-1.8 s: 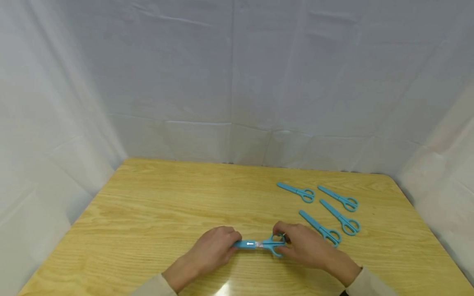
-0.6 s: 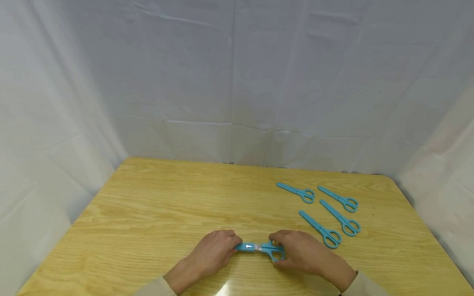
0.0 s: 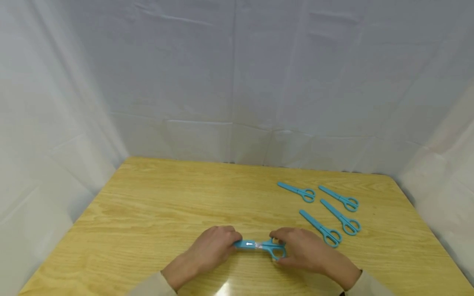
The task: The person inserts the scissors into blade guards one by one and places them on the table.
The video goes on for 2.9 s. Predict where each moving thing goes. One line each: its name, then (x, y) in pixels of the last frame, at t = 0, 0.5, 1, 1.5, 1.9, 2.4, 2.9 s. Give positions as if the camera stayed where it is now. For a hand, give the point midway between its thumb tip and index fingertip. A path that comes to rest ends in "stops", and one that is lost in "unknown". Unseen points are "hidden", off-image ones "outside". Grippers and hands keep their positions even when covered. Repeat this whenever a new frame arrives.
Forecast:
blue blade guard: (244, 244) (244, 246) (245, 247) (245, 246) (243, 242) (243, 217) (250, 197)
blue-handled scissors: (264, 246) (263, 248) (261, 248) (259, 247) (257, 244) (257, 225) (260, 205)
left hand: (232, 241) (233, 244) (232, 243) (232, 243) (232, 238) (226, 221) (213, 213)
right hand: (265, 245) (264, 247) (261, 248) (258, 247) (256, 244) (255, 229) (257, 213)

